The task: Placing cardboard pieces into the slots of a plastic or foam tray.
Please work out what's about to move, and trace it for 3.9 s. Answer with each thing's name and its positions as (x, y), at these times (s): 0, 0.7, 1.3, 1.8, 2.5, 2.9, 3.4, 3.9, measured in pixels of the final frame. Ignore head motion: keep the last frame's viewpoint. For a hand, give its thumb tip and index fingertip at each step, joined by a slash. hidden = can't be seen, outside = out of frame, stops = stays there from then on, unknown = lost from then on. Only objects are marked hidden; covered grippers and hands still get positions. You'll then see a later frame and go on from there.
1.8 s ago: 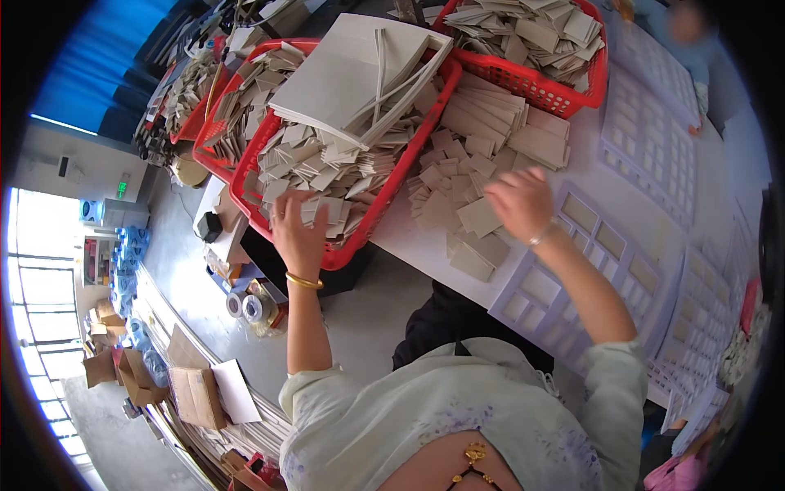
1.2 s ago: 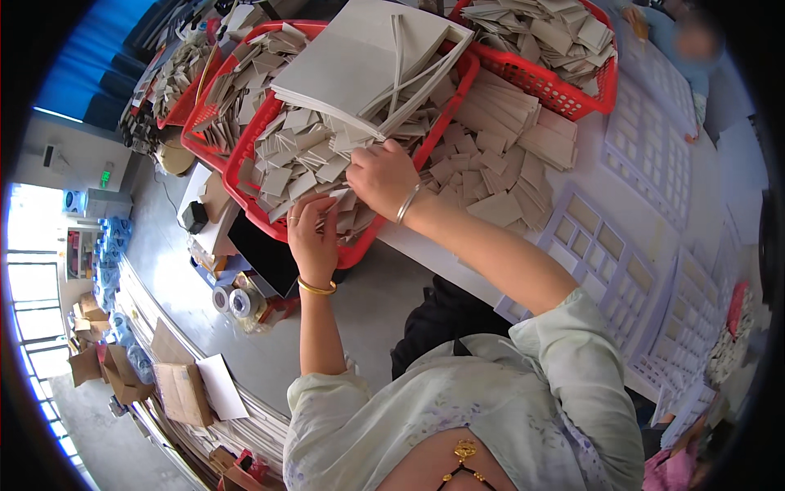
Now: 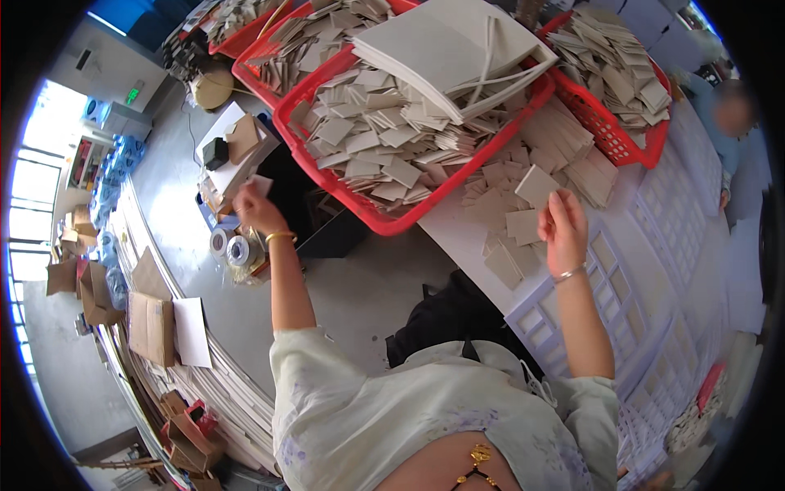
small cardboard piece: (260, 187) (385, 213) (587, 289) (589, 293) (594, 278) stops
small cardboard piece: (536, 187) (628, 269) (625, 315) (611, 311) (603, 294) stops
rectangular cardboard piece: hidden hidden hidden hidden hidden hidden (562, 252) (564, 286)
rectangular cardboard piece: hidden hidden hidden hidden hidden hidden (575, 270) (596, 322)
left hand: (252, 185)/(261, 186) (366, 216)/(353, 207) (594, 280)/(595, 279) (594, 284)/(595, 284) (543, 263)/(553, 252) (504, 230)/(506, 210) (550, 252)/(547, 245) (562, 269)/(564, 267)
right hand: (553, 191)/(549, 193) (627, 280)/(631, 275) (618, 318)/(620, 314) (603, 307)/(605, 304) (598, 315)/(596, 313) (585, 283)/(591, 273) (577, 277)/(586, 269) (594, 332)/(601, 327)

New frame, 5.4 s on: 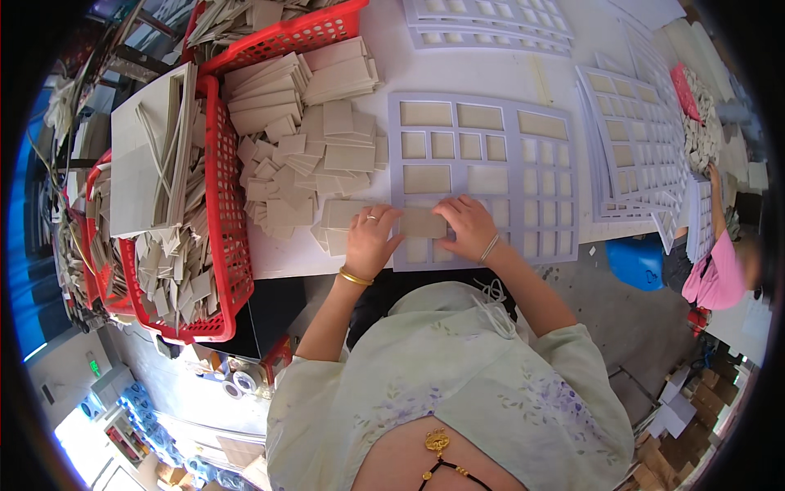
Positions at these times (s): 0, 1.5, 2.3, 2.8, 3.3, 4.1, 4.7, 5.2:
small cardboard piece: hidden hidden hidden (287, 129) (413, 247) (414, 248) (418, 245) (410, 245)
small cardboard piece: hidden hidden (303, 145) (446, 188) (442, 249) (439, 246) stops
left hand: (399, 237)/(399, 212) (326, 222)/(323, 214) (284, 135)/(270, 126) (280, 134)/(270, 133) (405, 239)/(408, 232) (406, 245)/(409, 238) (405, 270)/(415, 252) (401, 276)/(394, 246)
right hand: (444, 237)/(439, 213) (446, 215)/(439, 206) (311, 149)/(311, 137) (454, 190)/(454, 183) (451, 244)/(449, 235) (445, 241)/(440, 232) (447, 260)/(445, 252) (572, 244)/(571, 243)

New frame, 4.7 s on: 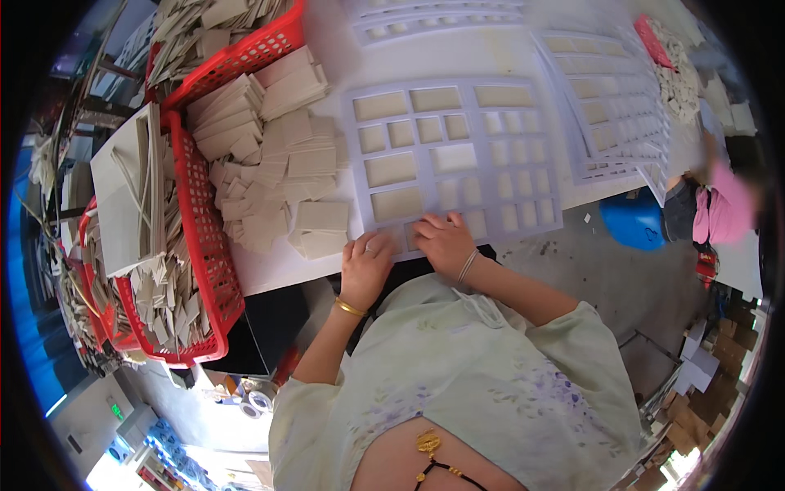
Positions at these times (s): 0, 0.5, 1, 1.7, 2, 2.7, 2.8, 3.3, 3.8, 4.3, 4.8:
lavender slotted tray: (451, 163) (449, 167) (492, 125) (601, 81) stops
stack of lavender slotted trays: (438, 16) (438, 16) (438, 16) (438, 16) (438, 16) outside outside (473, 61) (450, 141) (458, 147) (456, 151)
left hand: (387, 266)/(392, 246) (383, 272)/(370, 243) (398, 273)/(391, 242) (380, 185)/(372, 160) (366, 99)/(348, 83) (364, 55)/(349, 51) (363, 59)/(353, 53) (405, 202)/(395, 185) (372, 273)/(357, 255) (378, 281)/(365, 258) (362, 275)/(349, 256)
right hand: (426, 249)/(423, 241) (557, 212)/(556, 211) (592, 170)/(591, 159) (597, 71)/(606, 67) (507, 22)/(513, 25) (528, 10)/(522, 18) (530, 12)/(524, 17) (600, 126)/(594, 120) (559, 235)/(550, 230) (558, 231)/(558, 233) (344, 88)/(337, 62)

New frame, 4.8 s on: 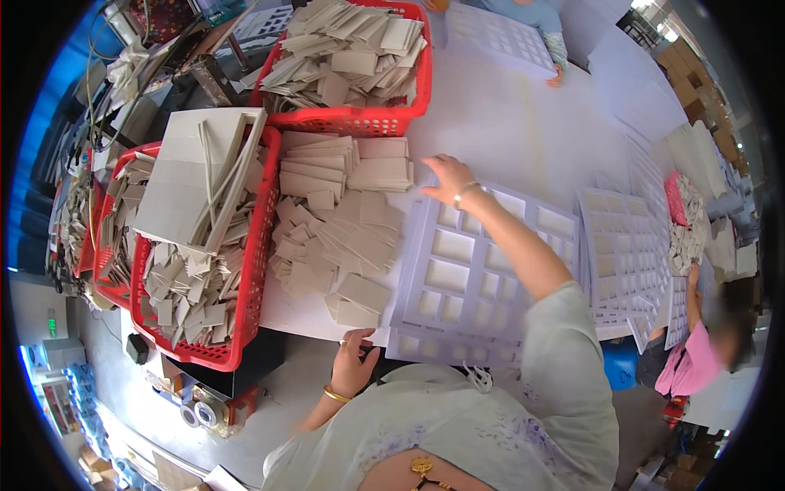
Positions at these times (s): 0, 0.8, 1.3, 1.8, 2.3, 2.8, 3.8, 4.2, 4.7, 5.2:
long cardboard piece: hidden (520, 190) (549, 222) (547, 222) (545, 223) hidden hidden hidden (550, 241) (550, 241)
left hand: (377, 351)/(373, 331) (389, 337)/(384, 309) (396, 342)/(393, 313) (395, 341)/(393, 313) (395, 345)/(394, 319) (396, 345)/(392, 317) (323, 284)/(319, 262) (305, 292)/(302, 277) (337, 283)/(337, 268) (353, 288)/(354, 272)
right hand: (424, 190)/(426, 164) (534, 211)/(539, 188) (562, 238)/(564, 219) (568, 234)/(563, 221) (544, 227)/(535, 214) (528, 202)/(528, 198) (414, 147)/(416, 146) (356, 95)/(371, 93) (326, 109)/(347, 100) (369, 102)/(376, 99)

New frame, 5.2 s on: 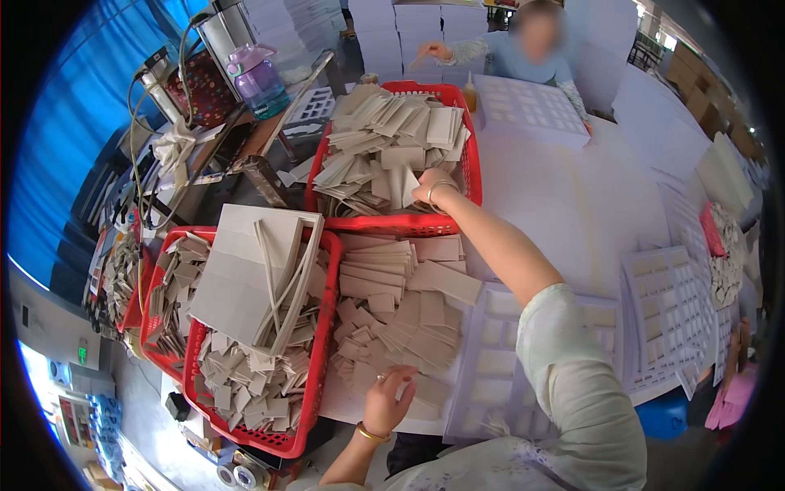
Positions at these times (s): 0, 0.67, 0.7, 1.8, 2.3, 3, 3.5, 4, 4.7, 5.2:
rectangular cardboard piece: (410, 185) (489, 279) (495, 281) (493, 299) (501, 301) stops
rectangular cardboard piece: hidden (510, 297) (516, 299) (544, 305) stops
rectangular cardboard piece: hidden hidden hidden hidden hidden hidden (371, 366) (375, 373) (475, 363) (489, 357)
rectangular cardboard piece: hidden hidden hidden hidden hidden hidden hidden (380, 350) (531, 328) (522, 368)
left hand: (413, 384)/(415, 370) (452, 272)/(449, 261) (458, 273)/(455, 263) (470, 288)/(468, 283) (476, 298)/(479, 292) (483, 364)/(494, 353) (365, 378)/(348, 363) (360, 376)/(354, 370) (452, 363)/(449, 356) (472, 359)/(469, 353)
right hand: (418, 194)/(424, 190) (525, 280)/(519, 271) (530, 282)/(524, 273) (556, 296)/(552, 294) (555, 303)/(552, 296) (516, 309)/(509, 307) (399, 356)/(387, 348) (386, 360)/(371, 340) (548, 326)/(552, 317) (540, 366)/(541, 358)

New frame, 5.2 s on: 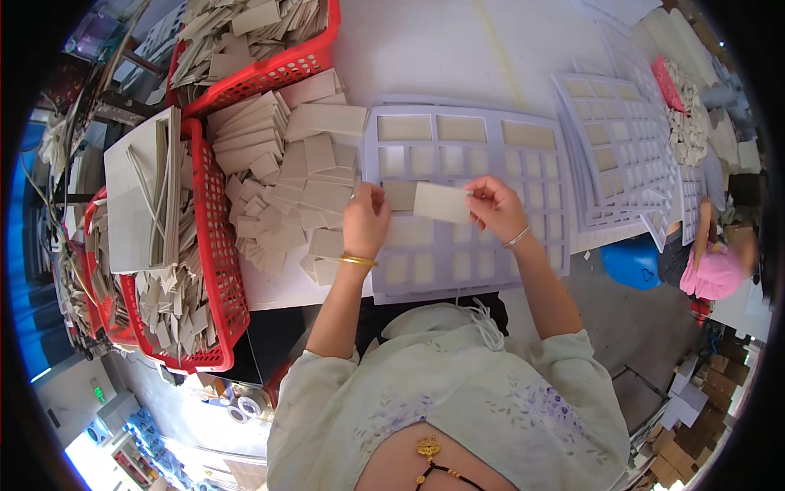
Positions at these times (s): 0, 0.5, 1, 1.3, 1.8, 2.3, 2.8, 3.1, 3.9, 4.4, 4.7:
rectangular cardboard piece: (443, 203) (407, 232) stops
small cardboard piece: hidden hidden hidden hidden hidden (190, 334) (313, 218) (388, 158) (390, 159) hidden hidden
small cardboard piece: hidden hidden hidden hidden hidden (193, 261) (419, 153) (428, 158) (421, 159) hidden hidden
left hand: (386, 203)/(380, 196) (340, 223)/(341, 215) (292, 258)/(289, 250) (220, 310)/(210, 307) (205, 318)/(199, 315) (192, 338)/(185, 338) (295, 231)/(289, 228) (377, 149)/(376, 146) (375, 186)/(380, 176) (218, 311)/(214, 307) (191, 313)/(176, 308)
right hand: (467, 198)/(467, 188) (428, 223)/(426, 216) (430, 232)/(432, 234) (420, 225)/(418, 224) (204, 297)/(203, 291) (209, 259)/(211, 253) (430, 154)/(431, 147) (438, 147)/(436, 143) (422, 159)/(415, 154) (403, 160)/(387, 151) (303, 136)/(235, 185)

